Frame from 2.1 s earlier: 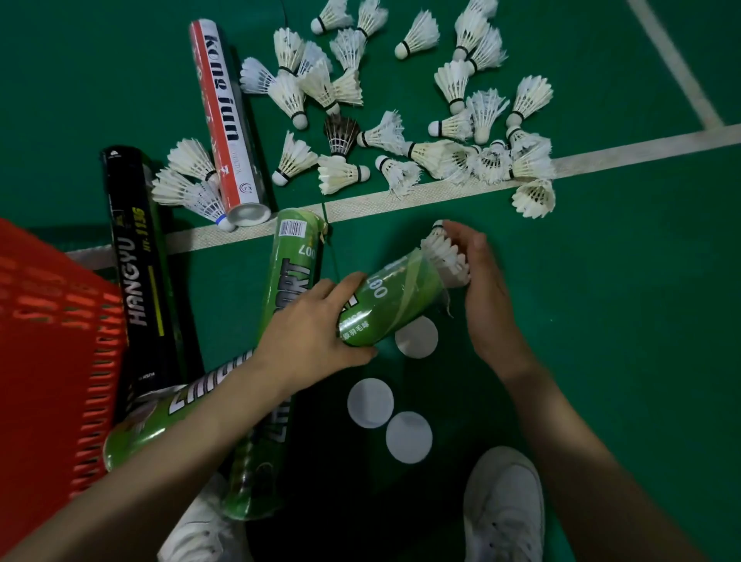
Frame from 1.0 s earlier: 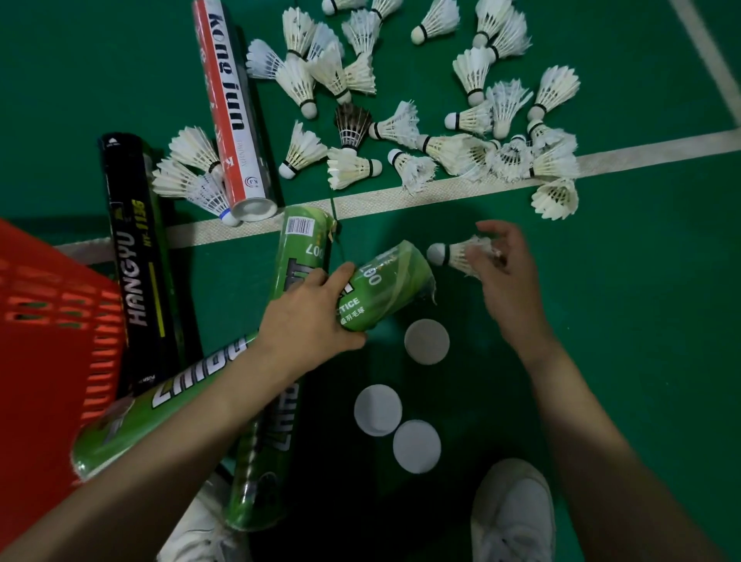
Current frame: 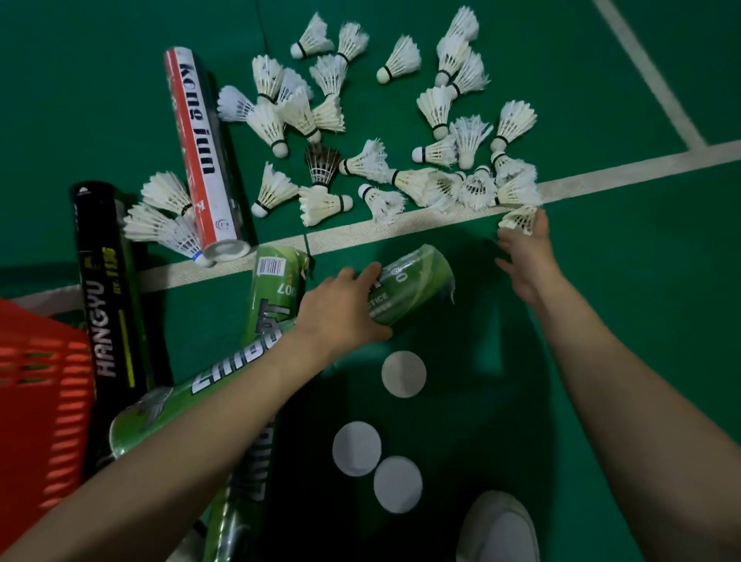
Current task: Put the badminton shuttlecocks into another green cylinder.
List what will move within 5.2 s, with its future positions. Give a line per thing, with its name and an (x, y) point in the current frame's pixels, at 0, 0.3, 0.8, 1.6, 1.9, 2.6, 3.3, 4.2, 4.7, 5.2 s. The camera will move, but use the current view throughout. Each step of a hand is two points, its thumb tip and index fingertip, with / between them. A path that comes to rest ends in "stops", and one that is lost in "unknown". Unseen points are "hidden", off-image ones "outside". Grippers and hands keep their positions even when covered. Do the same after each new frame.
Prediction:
green shuttlecock tube: (287, 345) (277, 353) (240, 397) (229, 406) (209, 385) (196, 383) (206, 414) (185, 364) (196, 373) (206, 419)
white shuttlecock: (520, 220) (513, 228) (434, 306) (395, 297) hidden hidden hidden hidden hidden hidden
white shuttlecock: (381, 203) (381, 203) (381, 203) (381, 203) (381, 203) (388, 231) (366, 274) hidden hidden hidden
white shuttlecock: (323, 205) (323, 205) (323, 205) (323, 205) (323, 205) (323, 205) (323, 205) (309, 200) (353, 213) (376, 277)
left hand: (392, 326)/(379, 258) (388, 329)/(373, 260) (357, 376)/(344, 291) (340, 381)/(328, 297) (324, 344)/(302, 268) (307, 340)/(279, 268) (316, 380)/(293, 295) (267, 314)/(231, 261) (276, 330)/(244, 266) (312, 386)/(289, 300)
right hand: (498, 235)/(530, 208) (509, 228)/(518, 213) (442, 292)/(438, 280) (408, 273)/(394, 249) (397, 227)/(379, 219) (386, 226)/(390, 223) (362, 279)/(360, 269) (326, 232)/(294, 200) (363, 230)/(362, 227) (387, 276)/(382, 275)

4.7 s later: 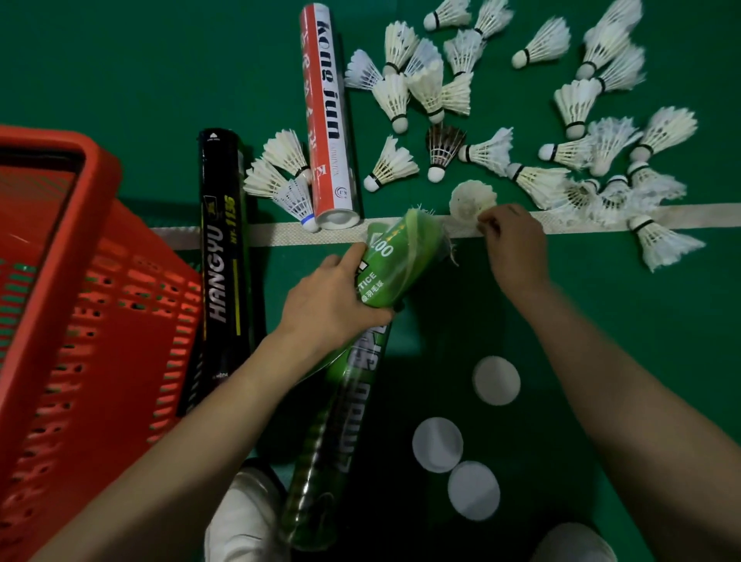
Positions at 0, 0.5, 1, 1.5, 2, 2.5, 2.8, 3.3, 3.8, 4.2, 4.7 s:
green shuttlecock tube: (310, 336) (323, 385) (349, 394) (337, 400) (358, 336) (357, 315) (348, 327) (365, 362) (359, 362) (350, 322) (353, 307)
white shuttlecock: (472, 203) (514, 280) hidden hidden hidden hidden hidden hidden hidden hidden hidden
white shuttlecock: (574, 200) (574, 200) (574, 200) (574, 200) (576, 199) (569, 199) (577, 235) (550, 265) hidden hidden hidden
left hand: (395, 310)/(368, 239) (431, 376)/(419, 283) (467, 386)/(456, 293) (459, 381)/(449, 301) (474, 312)/(454, 238) (469, 292)/(448, 220) (464, 306)/(447, 233) (484, 367)/(476, 271) (483, 353)/(472, 265) (452, 296)/(426, 222) (460, 276)/(432, 208)
right hand: (486, 223)/(483, 219) (533, 278)/(530, 277) (566, 295)/(545, 259) (546, 326)/(538, 321) (561, 211)/(582, 180) (582, 198)/(593, 185) (617, 213)/(622, 223) (590, 267)/(575, 231) (594, 241)/(546, 233) (556, 202)/(550, 196) (531, 202)/(535, 189)

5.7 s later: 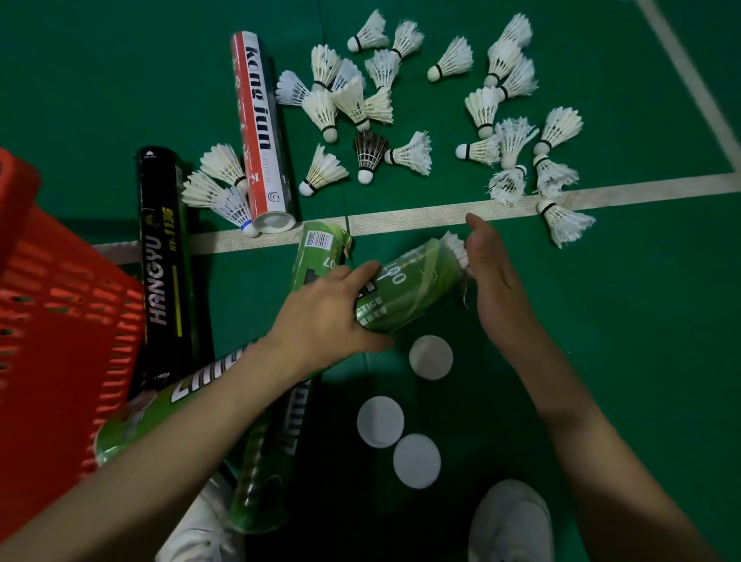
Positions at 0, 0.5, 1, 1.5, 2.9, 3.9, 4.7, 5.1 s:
green shuttlecock tube: (284, 350) (292, 349) (332, 334) (319, 337) (263, 385) (281, 382) (278, 371) (273, 374)
white shuttlecock: (564, 221) (564, 221) (564, 218) (531, 242) (471, 313) (450, 303) hidden hidden
left hand: (396, 334)/(383, 253) (405, 331)/(393, 252) (441, 314)/(426, 247) (430, 316)/(413, 254) (383, 372)/(371, 294) (384, 375)/(383, 292) (378, 363)/(372, 280) (377, 361)/(372, 282)
right hand: (475, 235)/(460, 207) (461, 238)/(453, 218) (551, 229)/(557, 213) (533, 235)/(539, 228) (470, 303)/(464, 287) (471, 268)/(435, 273) (416, 315)/(429, 265) (420, 317)/(425, 267)

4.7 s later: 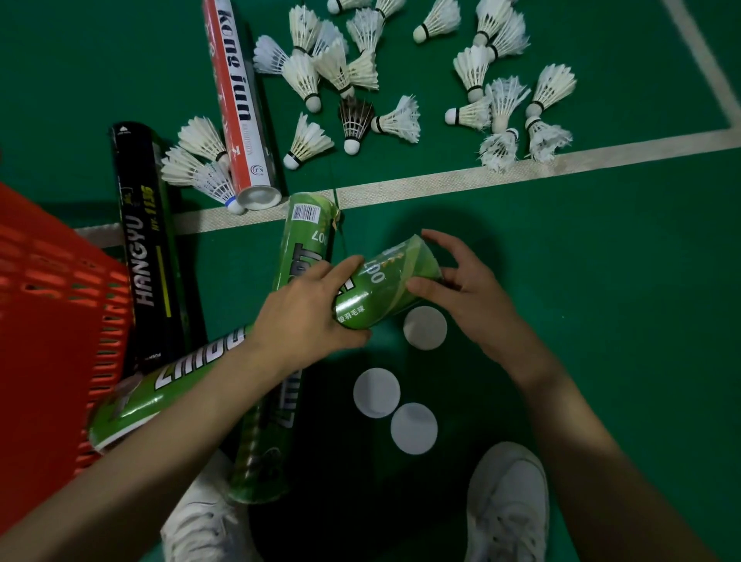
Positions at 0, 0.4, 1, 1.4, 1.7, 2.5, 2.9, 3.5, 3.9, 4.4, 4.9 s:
green shuttlecock tube: (269, 345) (263, 348) (232, 376) (240, 376) (242, 375) (278, 354) (273, 348) (254, 351) (309, 333) (342, 331) (345, 324)
white round lid: (425, 328) (425, 328) (424, 327) (426, 316) (447, 292) (442, 256) (442, 251) (425, 252) hidden hidden hidden
left hand: (370, 333)/(360, 250) (370, 332)/(361, 252) (354, 346)/(344, 271) (360, 345)/(346, 270) (363, 346)/(349, 270) (380, 349)/(371, 260) (381, 341)/(367, 250) (375, 332)/(363, 247) (401, 315)/(378, 223) (391, 290)/(333, 222) (380, 378)/(388, 359)
right hand: (407, 282)/(418, 231) (411, 285)/(415, 234) (419, 351)/(426, 308) (415, 329)/(433, 287) (430, 287)/(451, 283) (445, 257)/(431, 247) (404, 265)/(424, 217) (431, 241)/(418, 217) (421, 215)/(417, 223) (407, 308)/(416, 293) (423, 427)/(426, 395)

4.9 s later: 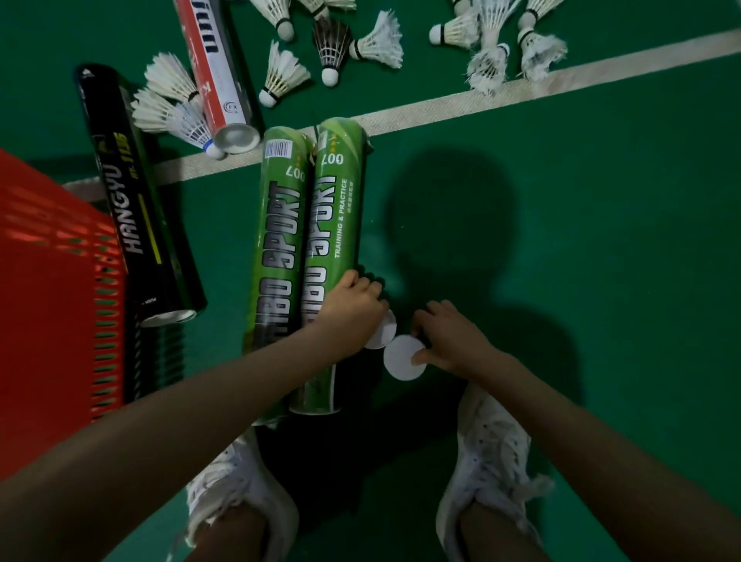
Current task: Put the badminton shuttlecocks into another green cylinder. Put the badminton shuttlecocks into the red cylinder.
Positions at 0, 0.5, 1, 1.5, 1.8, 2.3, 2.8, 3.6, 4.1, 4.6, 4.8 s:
red and white shuttlecock tube: (211, 44) (211, 44) (211, 44) (211, 44) (211, 44) outside outside outside (332, 7) (262, 96) (261, 101)
white round lid: (379, 329) (371, 310) (307, 170) (228, 152) stops
white round lid: (405, 357) (407, 337) (396, 198) stops
left hand: (370, 312)/(379, 295) (376, 270)/(384, 256) (306, 186)/(297, 168) (333, 210)/(297, 182) (336, 159)/(314, 134) (242, 87)/(205, 37) (253, 85)/(217, 36) outside outside (345, 44)/outside (341, 60)/outside
right hand: (414, 356)/(416, 328) (409, 358)/(416, 320) (403, 204)/(434, 171) (405, 167)/(409, 146) (395, 131)/(399, 102) (353, 59)/(352, 4) (322, 55)/(328, 44) outside outside outside (385, 11)/(389, 14)

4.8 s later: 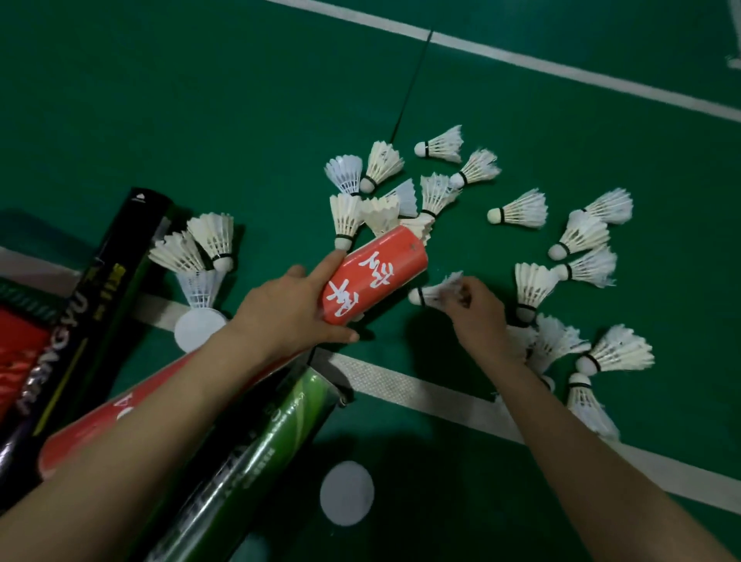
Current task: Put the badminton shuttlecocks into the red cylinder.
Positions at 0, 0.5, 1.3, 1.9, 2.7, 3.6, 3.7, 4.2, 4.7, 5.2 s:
red and white shuttlecock tube: (237, 353) (245, 371) (268, 394) (246, 338) (282, 379) (264, 373) (248, 377) (178, 357) (210, 377) (262, 412)
white shuttlecock: (438, 293) (486, 264) (466, 279) hidden hidden hidden hidden hidden hidden hidden
white shuttlecock: (504, 336) (504, 336) (500, 316) (504, 256) hidden hidden hidden hidden hidden hidden
white shuttlecock: (533, 289) (533, 289) (533, 289) (532, 290) (532, 293) (470, 266) hidden hidden hidden hidden
black shuttlecock: (368, 288) (368, 288) (368, 288) (368, 288) (368, 288) (369, 293) (369, 294) (369, 297) (448, 263) (511, 349)
left hand: (359, 335)/(344, 242) (361, 368)/(364, 259) (396, 382)/(400, 277) (384, 345)/(402, 223) (405, 362)/(408, 267) (375, 363)/(366, 257) (369, 355)/(357, 255) (311, 309)/(281, 226) (336, 354)/(324, 256) (387, 409)/(392, 304)
right hand: (443, 287)/(447, 288) (514, 252)/(507, 268) (505, 332)/(506, 308) (522, 210)/(479, 207) (537, 297)/(527, 285) (500, 255)/(477, 223) (460, 264)/(436, 228) (376, 306)/(362, 262) (431, 274)/(451, 236) (532, 289)/(493, 261)

